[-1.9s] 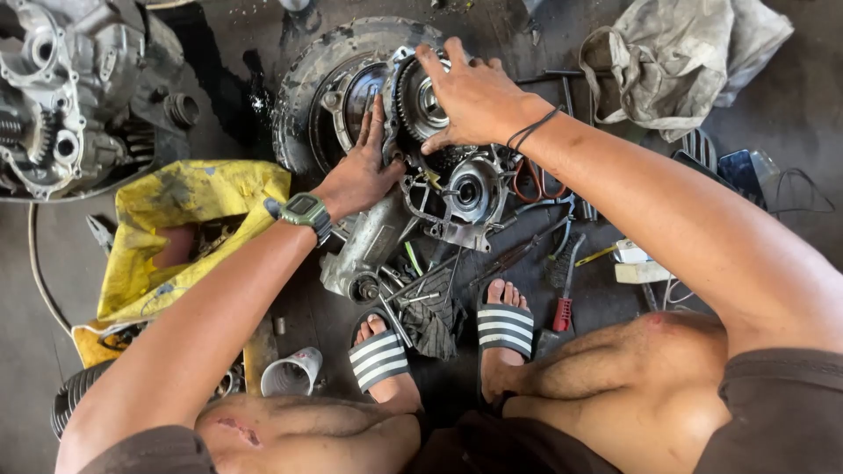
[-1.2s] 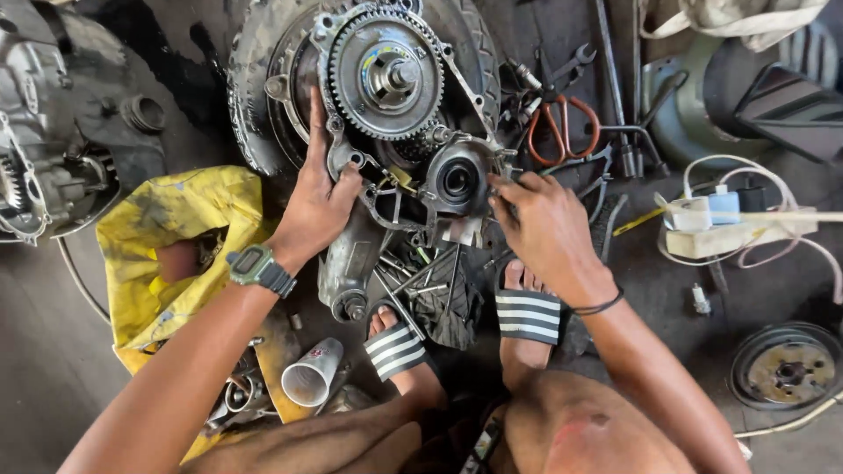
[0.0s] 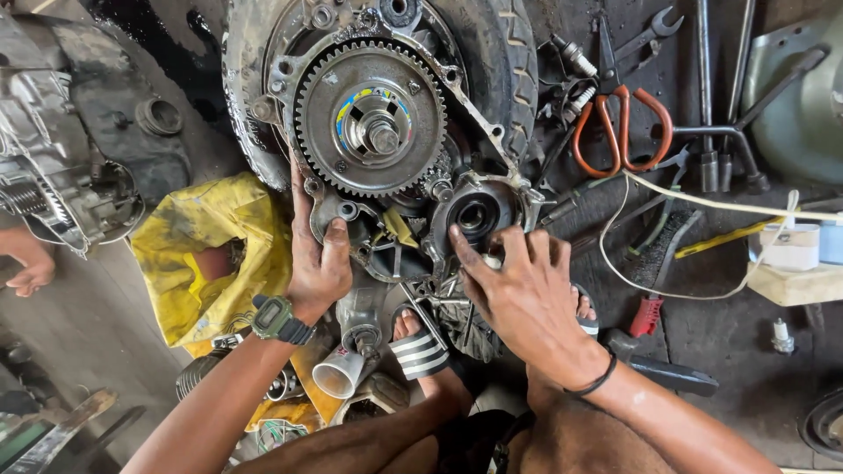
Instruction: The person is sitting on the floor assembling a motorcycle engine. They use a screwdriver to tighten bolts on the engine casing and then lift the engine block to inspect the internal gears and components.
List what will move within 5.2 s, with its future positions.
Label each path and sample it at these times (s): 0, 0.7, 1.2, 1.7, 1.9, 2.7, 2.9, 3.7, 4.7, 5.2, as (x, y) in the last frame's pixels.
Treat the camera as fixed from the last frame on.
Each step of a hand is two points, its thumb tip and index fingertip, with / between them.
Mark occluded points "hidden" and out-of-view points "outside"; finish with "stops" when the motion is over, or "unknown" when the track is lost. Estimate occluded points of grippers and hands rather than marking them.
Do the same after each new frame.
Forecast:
right hand: (469, 277)/(460, 252) (476, 248)/(475, 238) (474, 239)/(475, 235) (466, 247)/(468, 242) (479, 260)/(470, 245) (479, 233)/(481, 206) (481, 230)/(480, 197) (483, 213)/(482, 206) (485, 205)/(484, 197) (542, 266)/(546, 254)

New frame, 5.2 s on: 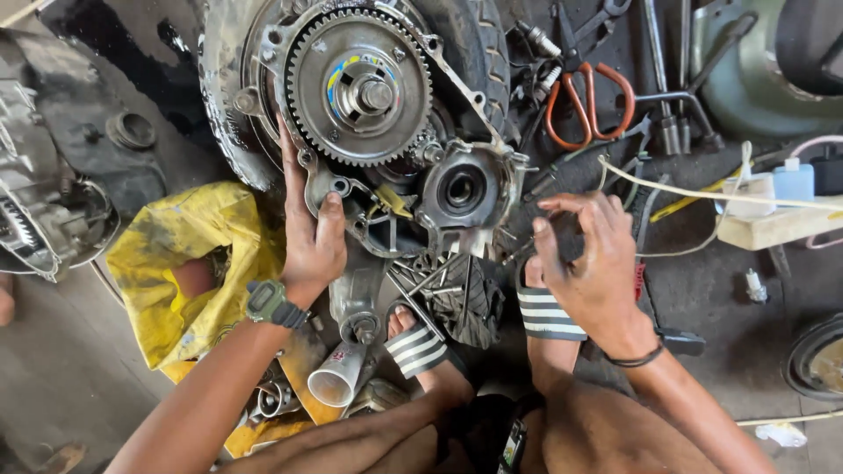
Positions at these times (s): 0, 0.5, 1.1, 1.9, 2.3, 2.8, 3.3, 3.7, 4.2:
left hand: (332, 187)/(279, 119) (333, 193)/(279, 129) (333, 198)/(284, 131) (330, 201)/(279, 134) (337, 202)/(290, 126) (336, 198)/(289, 124) (383, 251)/(304, 182) (452, 235)/(324, 211) (452, 221)/(337, 206)
right hand: (538, 219)/(541, 207) (469, 212)/(474, 200) (464, 202)/(468, 201) (522, 218)/(513, 202) (535, 228)/(530, 208) (558, 220)/(544, 197) (474, 227)/(464, 208) (469, 228)/(463, 216) (464, 224)/(468, 202)

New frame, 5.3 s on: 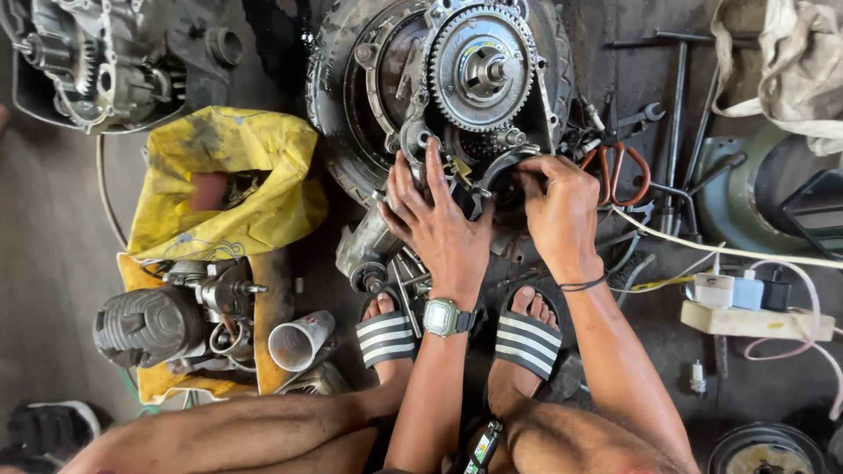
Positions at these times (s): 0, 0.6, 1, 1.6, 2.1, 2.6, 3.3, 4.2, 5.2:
left hand: (491, 202)/(426, 140) (490, 203)/(429, 143) (494, 206)/(431, 145) (503, 203)/(440, 149) (497, 204)/(439, 150) (500, 209)/(442, 151) (499, 200)/(445, 155) (496, 291)/(489, 262) (500, 222)/(476, 202)
right hand: (521, 175)/(517, 165) (529, 189)/(524, 174) (538, 191)/(524, 184) (532, 205)/(532, 201) (529, 203)/(526, 203) (542, 223)/(530, 214) (544, 236)/(520, 194) (554, 199)/(578, 189) (505, 210)/(501, 205)

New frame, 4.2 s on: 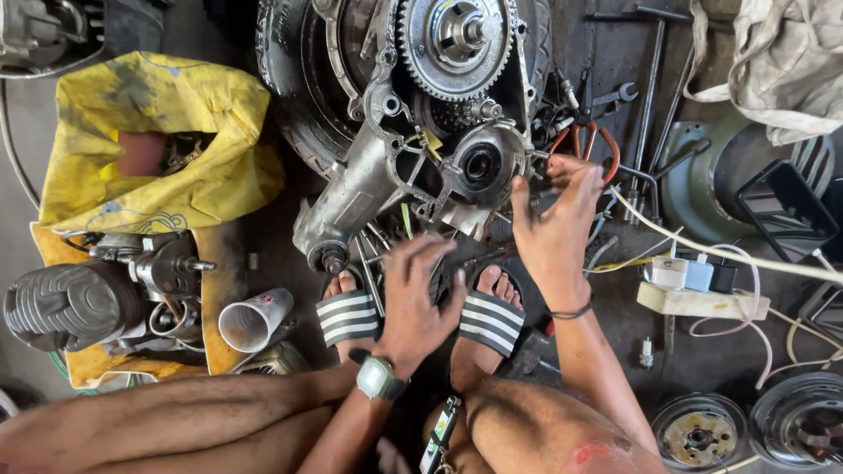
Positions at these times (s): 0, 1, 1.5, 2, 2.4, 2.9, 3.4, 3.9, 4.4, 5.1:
left hand: (462, 273)/(456, 242) (469, 200)/(444, 177) (468, 195)/(453, 178) (468, 197)/(455, 189) (473, 196)/(457, 178) (447, 234)/(424, 220) (428, 228)/(407, 219) (422, 227)/(415, 211) (419, 225)/(416, 218) (468, 156)/(465, 137)
right hand: (526, 178)/(551, 168) (474, 187)/(470, 181) (465, 184)/(470, 179) (462, 184)/(472, 177) (471, 187)/(475, 166) (471, 147)/(466, 147) (470, 149)/(464, 147) (453, 223)/(449, 207) (434, 211)/(432, 208) (515, 139)/(517, 121)

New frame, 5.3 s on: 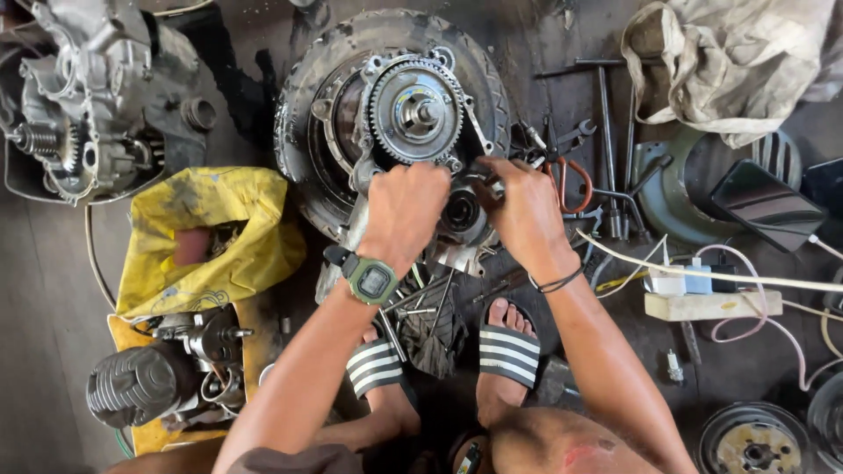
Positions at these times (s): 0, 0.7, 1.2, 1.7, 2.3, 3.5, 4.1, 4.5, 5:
left hand: (432, 188)/(433, 196) (437, 202)/(429, 192) (440, 202)/(432, 195) (432, 197)/(435, 188) (431, 207)/(432, 198) (434, 203)/(430, 198) (426, 203)/(438, 189) (423, 224)/(435, 200) (425, 221)/(433, 202)
right hand: (475, 187)/(476, 163) (463, 188)/(467, 183) (461, 189)/(466, 179) (455, 200)/(462, 187) (455, 207)/(460, 198) (434, 226)/(444, 223) (441, 222)/(443, 224) (448, 230)/(443, 229) (439, 253)/(446, 249)

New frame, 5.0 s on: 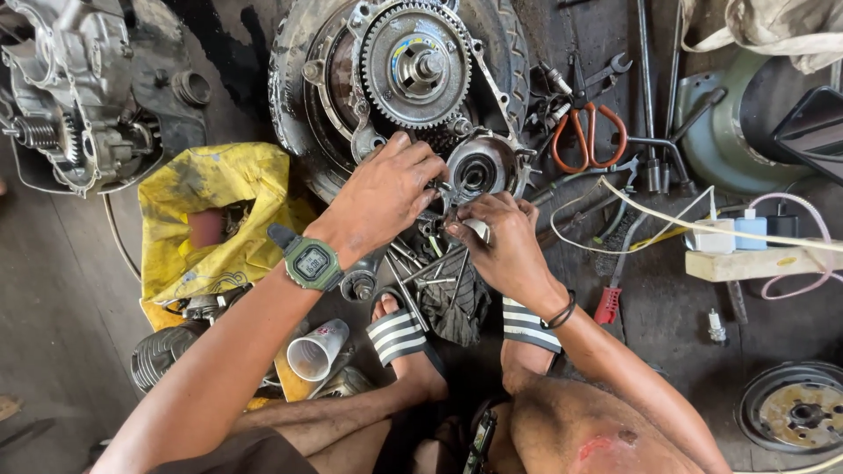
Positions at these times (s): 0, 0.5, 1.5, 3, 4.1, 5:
left hand: (432, 196)/(439, 174) (423, 224)/(421, 212) (415, 209)/(425, 202) (415, 216)/(408, 225) (419, 222)/(417, 196) (414, 217)/(411, 207)
right hand: (449, 230)/(457, 225) (476, 243)/(487, 238) (545, 277)/(553, 272) (491, 274)/(487, 267) (434, 230)/(436, 222) (434, 227)/(435, 224)

